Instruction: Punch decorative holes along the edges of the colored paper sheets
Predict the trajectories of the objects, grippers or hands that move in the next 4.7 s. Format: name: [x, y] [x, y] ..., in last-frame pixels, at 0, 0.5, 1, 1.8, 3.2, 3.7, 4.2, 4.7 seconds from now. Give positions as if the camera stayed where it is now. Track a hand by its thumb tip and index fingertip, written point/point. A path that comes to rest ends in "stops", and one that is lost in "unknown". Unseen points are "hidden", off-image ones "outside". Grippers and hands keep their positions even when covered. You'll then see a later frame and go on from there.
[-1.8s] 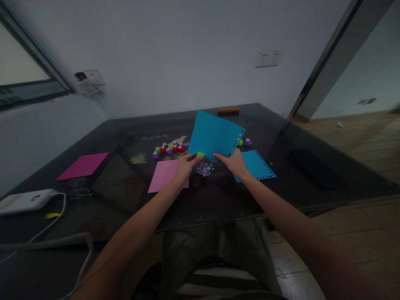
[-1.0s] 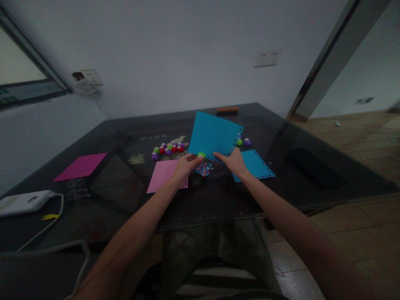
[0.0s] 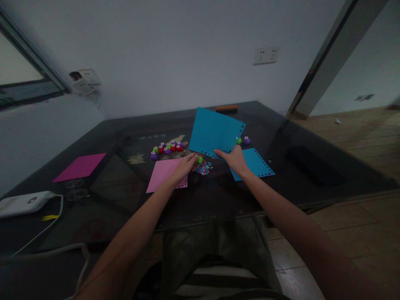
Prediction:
blue paper sheet: [216, 133] [216, 133] [216, 133] [217, 134] [278, 136] [276, 136] [275, 136] [247, 148]
green craft punch: [200, 160] [202, 161] [202, 162] [196, 159] [228, 139] [227, 138] [228, 137] hidden
left hand: [199, 157]/[203, 158] [204, 159]/[205, 163] [204, 161]/[204, 165] [197, 152]/[202, 154] [231, 140]/[230, 137] [228, 140]/[228, 135] [227, 139]/[227, 132] [229, 159]/[229, 163]
right hand: [214, 150]/[217, 146] [215, 150]/[216, 146] [214, 150]/[216, 146] [218, 147]/[220, 143] [278, 147]/[279, 144] [277, 146]/[277, 145] [276, 147]/[276, 145] [256, 154]/[255, 152]

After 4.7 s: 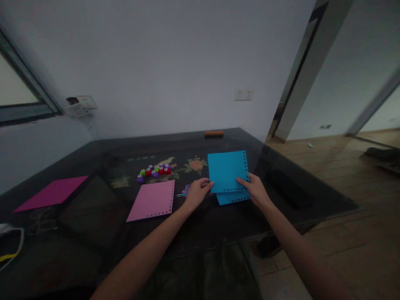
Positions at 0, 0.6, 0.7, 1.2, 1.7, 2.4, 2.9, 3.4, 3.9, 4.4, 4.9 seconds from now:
blue paper sheet: [228, 172] [226, 173] [226, 174] [235, 173] [231, 182] [231, 183] stops
left hand: [213, 182]/[214, 185] [214, 185]/[210, 190] [214, 186]/[210, 191] [211, 185]/[210, 193] [212, 195]/[214, 188] [217, 199]/[217, 189] stops
right hand: [236, 177]/[237, 175] [242, 175]/[244, 173] [241, 175]/[243, 173] [248, 175]/[251, 171] [244, 179]/[245, 174] [243, 181]/[244, 176] stops

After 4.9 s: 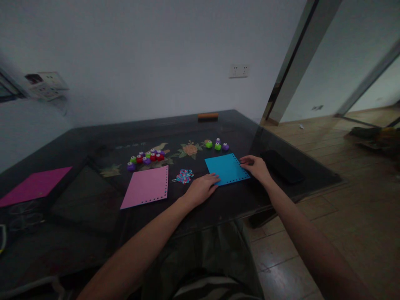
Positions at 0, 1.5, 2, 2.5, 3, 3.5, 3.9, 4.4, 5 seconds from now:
light pink paper sheet: [146, 186] [146, 186] [146, 186] [146, 186] [146, 186] [146, 186] [147, 185] [144, 183] [145, 166]
left hand: [217, 187]/[222, 181] [198, 172]/[203, 167] [140, 173]/[143, 169] [144, 179]/[145, 172] [145, 180]/[146, 171] [145, 179]/[145, 171] [139, 174]/[140, 171] [135, 167]/[134, 170] [137, 164]/[141, 164]
right hand: [241, 165]/[240, 161] [239, 160]/[239, 157] [180, 155]/[177, 153] [161, 178]/[164, 167] [163, 178]/[165, 168] [163, 177]/[166, 169] [163, 177]/[165, 166] [161, 171]/[164, 165] [163, 159]/[163, 161]

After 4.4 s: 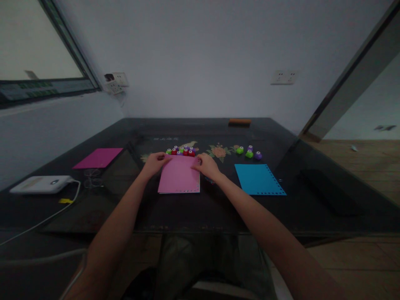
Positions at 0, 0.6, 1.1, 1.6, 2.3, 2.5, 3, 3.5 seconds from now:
light pink paper sheet: [181, 174] [185, 159] [188, 156] [188, 156] [151, 141] [150, 141] [153, 140] [160, 142]
left hand: [172, 159]/[170, 161] [175, 156]/[176, 157] [184, 168]/[184, 167] [185, 171]/[184, 168] [163, 151]/[160, 153] [164, 151]/[161, 152] [169, 152]/[168, 152] [174, 155]/[173, 157]
right hand: [192, 167]/[195, 161] [196, 156]/[195, 158] [200, 151]/[200, 154] [200, 150]/[200, 153] [202, 149]/[201, 153] [200, 149]/[200, 152] [196, 152]/[193, 148] [194, 152]/[195, 150]

